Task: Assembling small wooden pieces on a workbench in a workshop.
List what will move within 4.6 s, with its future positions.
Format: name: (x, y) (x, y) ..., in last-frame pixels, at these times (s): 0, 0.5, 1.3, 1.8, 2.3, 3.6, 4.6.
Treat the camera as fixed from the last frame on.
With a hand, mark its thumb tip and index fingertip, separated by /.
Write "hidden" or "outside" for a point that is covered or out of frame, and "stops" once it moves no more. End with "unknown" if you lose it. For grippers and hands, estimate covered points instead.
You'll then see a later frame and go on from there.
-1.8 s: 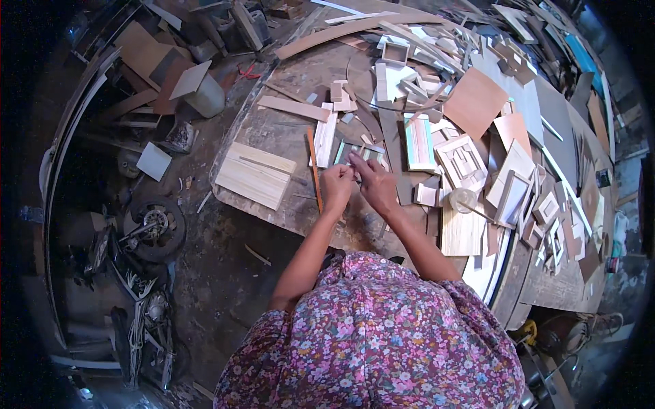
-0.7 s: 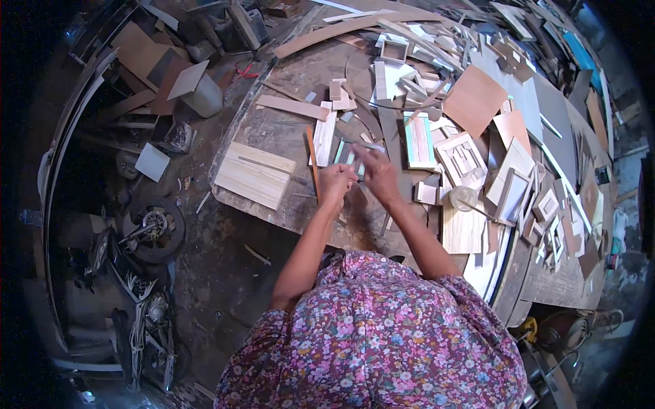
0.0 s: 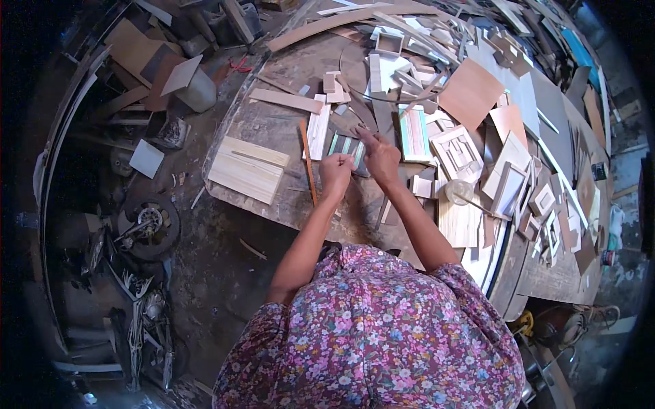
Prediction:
flat brown sanding strip: (348, 122) (342, 133) (359, 107) (360, 110) (349, 123) (362, 115) (341, 140)
right hand: (368, 152)/(358, 131) (361, 155)/(350, 140) (368, 128)/(365, 117) (372, 137)/(362, 122) (369, 148)/(356, 129) (373, 150)/(364, 130) (357, 159)/(348, 144)

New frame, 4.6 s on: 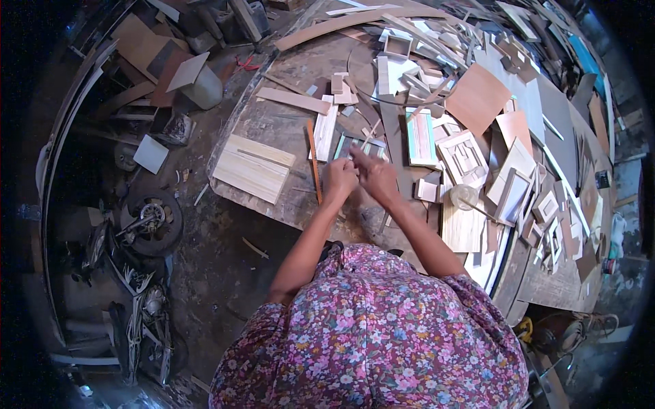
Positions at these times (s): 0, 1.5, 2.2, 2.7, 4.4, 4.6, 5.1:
thin wooden stick: (364, 143) (367, 150) (369, 142) (369, 141) (383, 128) (379, 136) (377, 132)
flat brown sanding strip: (349, 142) (357, 126) (352, 140) (350, 146) (368, 113) (368, 112) (354, 128)
right hand: (364, 161)/(356, 146) (378, 156)/(365, 141) (374, 160)/(364, 143) (374, 167)/(359, 150) (377, 134)/(371, 124) (378, 132)/(373, 122) (373, 155)/(366, 139)

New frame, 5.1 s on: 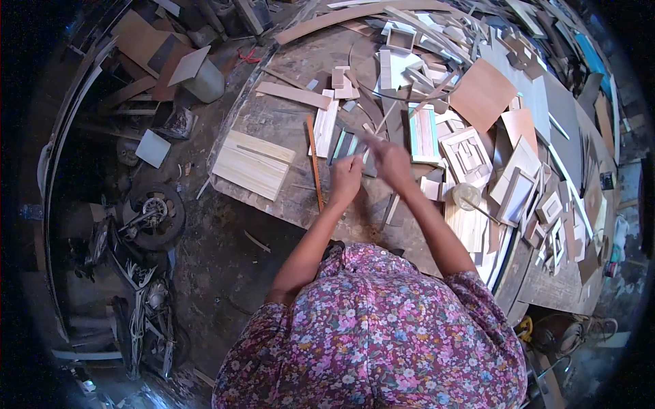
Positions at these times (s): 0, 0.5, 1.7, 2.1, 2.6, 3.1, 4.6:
flat brown sanding strip: (355, 124) (347, 138) (347, 133) (349, 128) (350, 135) (354, 134) (372, 113)
right hand: (374, 151)/(367, 135) (371, 162)/(354, 145) (368, 156)/(357, 139) (375, 154)/(360, 135) (371, 163)/(357, 143) (374, 156)/(364, 138) (385, 150)/(377, 128)

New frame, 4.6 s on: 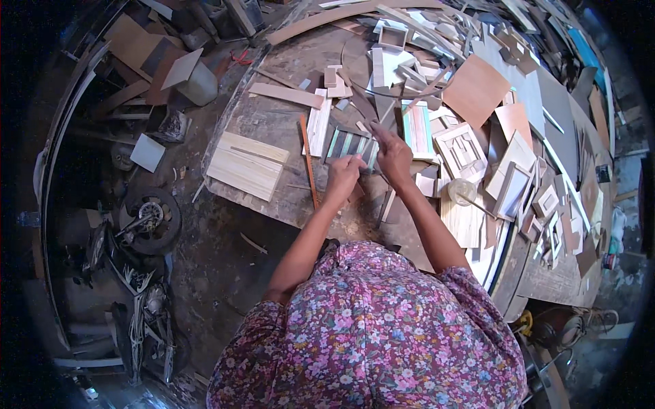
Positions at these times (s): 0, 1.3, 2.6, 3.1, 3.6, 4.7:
flat brown sanding strip: (365, 111) (367, 110) (366, 110) (355, 119) (345, 139) (366, 108)
right hand: (378, 147)/(370, 126) (385, 140)/(376, 124) (382, 143)/(372, 125) (381, 145)/(368, 128) (367, 157)/(355, 142) (385, 138)/(376, 120)

